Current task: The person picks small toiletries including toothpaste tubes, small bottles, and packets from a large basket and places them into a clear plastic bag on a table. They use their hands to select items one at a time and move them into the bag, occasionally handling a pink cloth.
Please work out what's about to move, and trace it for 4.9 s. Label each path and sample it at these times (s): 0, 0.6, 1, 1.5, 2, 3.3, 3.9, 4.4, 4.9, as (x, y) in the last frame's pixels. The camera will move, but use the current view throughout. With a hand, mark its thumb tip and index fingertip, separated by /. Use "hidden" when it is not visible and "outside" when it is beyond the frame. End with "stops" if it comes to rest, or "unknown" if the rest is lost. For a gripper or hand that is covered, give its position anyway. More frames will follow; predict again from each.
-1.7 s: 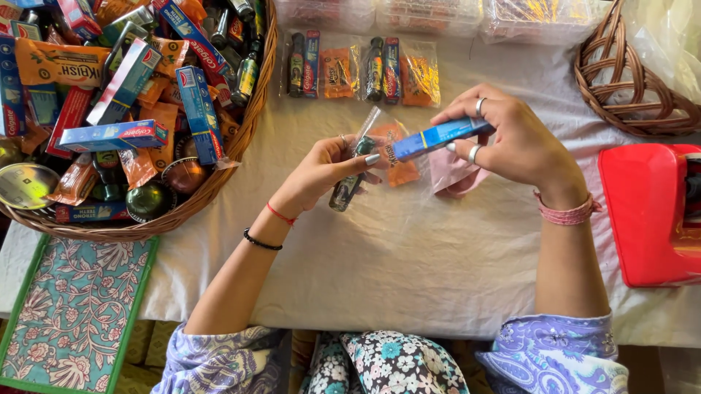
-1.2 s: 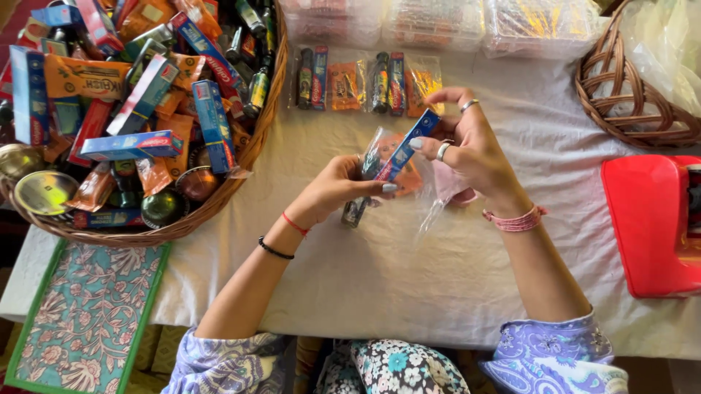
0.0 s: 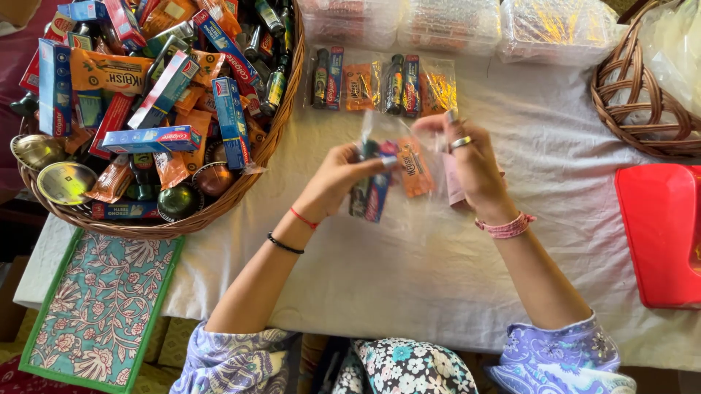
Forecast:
clear plastic bag: (396, 175) (388, 161) (404, 175) (404, 177) (397, 162) (395, 154) (393, 153) (388, 156) (448, 128)
blue Colgate toothpaste box: (380, 183) (374, 168) (385, 185) (387, 187) (382, 165) (384, 156) (380, 156) (377, 158) (436, 129)
small dark green bottle: (363, 181) (355, 168) (366, 182) (368, 184) (362, 163) (364, 158) (360, 158) (357, 159) (413, 134)
orange sachet: (413, 166) (445, 119) (454, 117) (433, 171) (413, 175) (413, 167) (410, 168) (405, 166) (475, 142)
left hand: (386, 164)/(390, 158) (380, 152)/(381, 145) (392, 173)/(396, 161) (396, 177)/(398, 158) (386, 161)/(388, 137) (353, 127)/(362, 119) (348, 130)/(352, 106) (344, 124)/(351, 111) (406, 77)/(411, 67)
right hand: (443, 120)/(418, 137) (442, 138)/(456, 119) (468, 126)/(468, 100) (444, 149)/(440, 143) (429, 151)/(428, 135) (447, 126)/(463, 105) (439, 137)/(426, 117) (426, 134)/(418, 126) (506, 89)/(498, 83)

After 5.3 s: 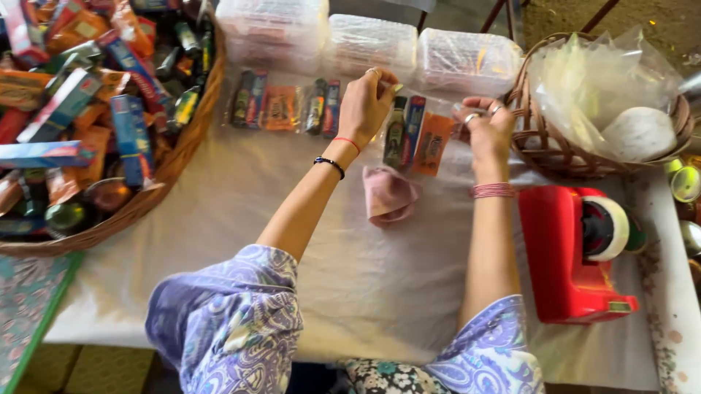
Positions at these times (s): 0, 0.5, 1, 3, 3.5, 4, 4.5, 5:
clear plastic bag: (418, 134) (406, 123) (407, 118) stops
blue Colgate toothpaste box: (413, 130) (401, 121) (404, 118) (395, 112) stops
small dark green bottle: (395, 132) (388, 121) (389, 118) (380, 113) stops
orange sachet: (434, 143) (421, 132) (421, 122) stops
pink cloth: (389, 196) (389, 196) (389, 196) (389, 196) (389, 196) (389, 196) (380, 177) (369, 165)
blue Colgate toothpaste box: (133, 140) (133, 140) (133, 140) (133, 140) (133, 140) (133, 140) (167, 129) (206, 117)
left hand: (393, 87)/(392, 82) (379, 83)/(376, 83) (300, 129)/(295, 114) unknown
right hand: (457, 108)/(461, 102) (432, 119)/(434, 112) (426, 122)/(428, 114) unknown

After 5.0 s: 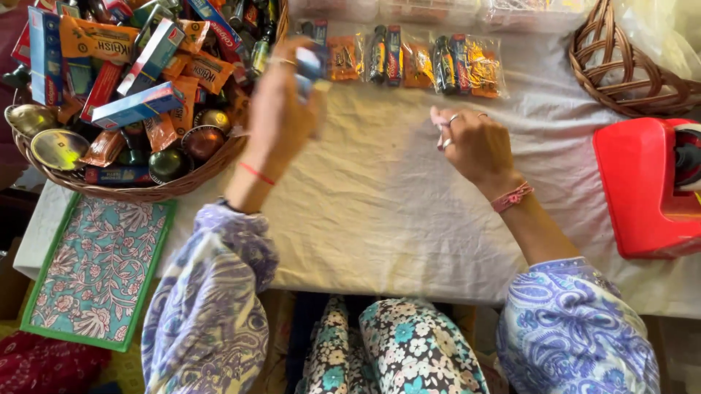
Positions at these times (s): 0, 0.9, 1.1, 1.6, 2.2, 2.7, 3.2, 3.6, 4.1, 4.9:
pink cloth: (440, 120) (432, 128) (417, 132) (412, 131) (404, 143) (407, 140) (402, 138) (385, 149) (422, 118) (457, 112)
blue Colgate toothpaste box: (308, 68) (410, 146) (389, 155) (389, 155) (389, 155) (389, 155) (389, 155) (373, 145) (381, 145) (381, 145)
orange sachet: (208, 71) (208, 71) (208, 71) (208, 71) (208, 71) (208, 71) (208, 71) (208, 71) (208, 71) (322, 91)
left hand: (314, 85)/(307, 42) (403, 120)/(405, 95) (318, 65)/(317, 38) (282, 72)/(275, 41) (282, 69)/(270, 46) (457, 364)/(448, 354) (420, 345)/(417, 338) (293, 69)/(280, 42) (296, 60)/(279, 51) (231, 57)/(203, 34)
right hand: (443, 129)/(445, 113) (430, 119)/(432, 117) (420, 124)/(422, 118) (407, 127)/(410, 117) (396, 145)/(395, 128) (399, 143)/(398, 128) (395, 140)/(394, 125) (378, 163)/(385, 128) (428, 106)/(428, 107) (454, 105)/(460, 89)

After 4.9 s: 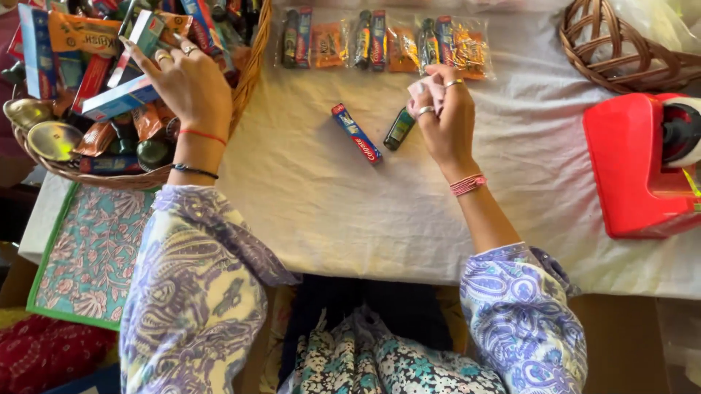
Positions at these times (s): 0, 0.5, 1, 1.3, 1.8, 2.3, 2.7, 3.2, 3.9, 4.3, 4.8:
pink cloth: (425, 95) (382, 131) (430, 116) (434, 111) (428, 111) (350, 107) (346, 111) (355, 120) (360, 121) (368, 110) (377, 91)
blue Colgate toothpaste box: (357, 135) (381, 108) (436, 100) (431, 100) (466, 108) (447, 111) stops
orange sachet: (278, 78) (347, 85) (367, 115) (354, 116) (354, 124) (342, 136) (338, 140) (357, 114) (352, 123) hidden hidden
left hand: (204, 54)/(175, 32) (340, 70)/(336, 74) (368, 111)/(378, 104) (357, 109)/(369, 99) (331, 94)/(369, 100) (311, 91)/(369, 104) (313, 98)/(355, 107) (314, 96)/(362, 108) (318, 93)/(376, 104) (376, 127)/(379, 101) (406, 169)/(381, 107)
right hand: (423, 88)/(427, 71) (375, 138)/(377, 129) (425, 113)/(430, 98) (430, 111)/(434, 98) (424, 115)/(421, 96) (364, 134)/(342, 104) (356, 136)/(341, 121) (364, 141)/(346, 122) (370, 142)/(354, 132) (369, 131)/(365, 105) (382, 120)/(381, 84)

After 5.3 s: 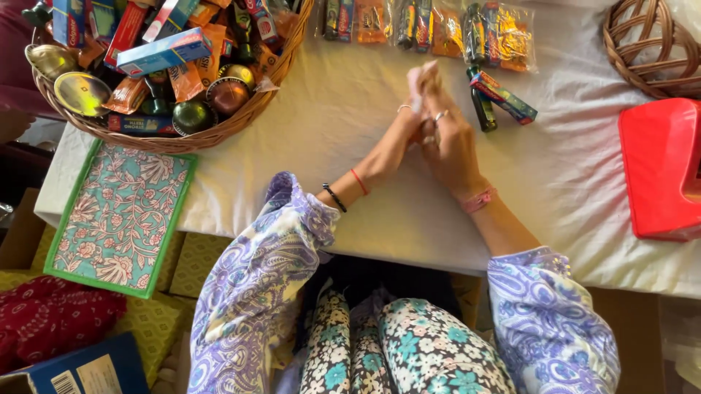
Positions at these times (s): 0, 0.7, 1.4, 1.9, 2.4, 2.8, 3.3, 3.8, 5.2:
pink cloth: (421, 83) (408, 86) (445, 102) (395, 105) (401, 106) (397, 98) (399, 84) (426, 87) (457, 95)
orange sachet: hidden (398, 121) (417, 121) (403, 81) (387, 79) (402, 86) (386, 118) (403, 130) (424, 131)
left hand: (411, 105)/(423, 86) (379, 82)/(415, 86) (422, 119)/(429, 103) (364, 67)/(400, 81) (348, 58)/(398, 66) (355, 69)/(413, 78) (343, 68)/(410, 74) (390, 92)/(421, 102) (425, 123)/(431, 111)
right hand: (426, 122)/(427, 79) (414, 114)/(416, 76) (450, 98)/(447, 99) (392, 131)/(382, 105) (401, 125)/(391, 109) (396, 143)/(390, 95) (402, 129)/(389, 99) (420, 111)/(423, 73) (461, 94)/(457, 87)

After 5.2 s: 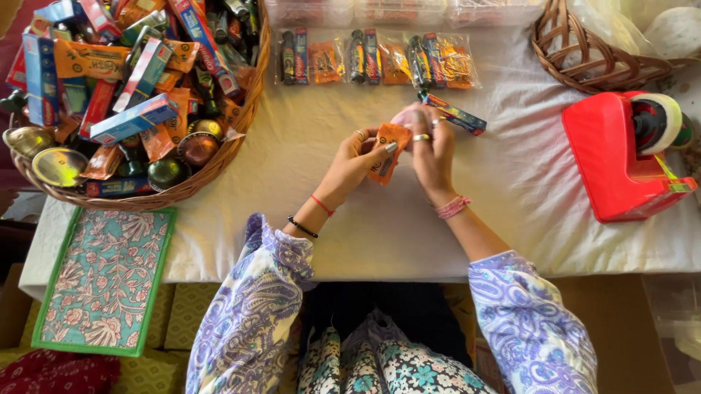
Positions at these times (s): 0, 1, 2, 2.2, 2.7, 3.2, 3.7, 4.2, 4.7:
pink cloth: (410, 117) (381, 137) (365, 140) (411, 120) (398, 135) (359, 137) (371, 137) (360, 137) (375, 139)
orange sachet: (388, 152) (329, 128) (363, 137) (382, 142) (388, 170) (353, 123) (353, 133) (356, 148) (361, 160)
left hand: (387, 145)/(391, 133) (322, 108)/(331, 105) (345, 117)/(369, 121) (386, 142)/(391, 127) (404, 165)/(403, 158) (354, 126)/(359, 120) (312, 113)/(348, 109) (314, 118)/(372, 114) (340, 125)/(379, 128)
right hand: (412, 116)/(408, 110) (394, 150)/(376, 134) (382, 150)/(366, 131) (418, 120)/(418, 101) (411, 122)/(412, 132) (372, 153)/(361, 132) (388, 149)/(381, 135) (378, 156)/(360, 129) (374, 154)/(377, 124)

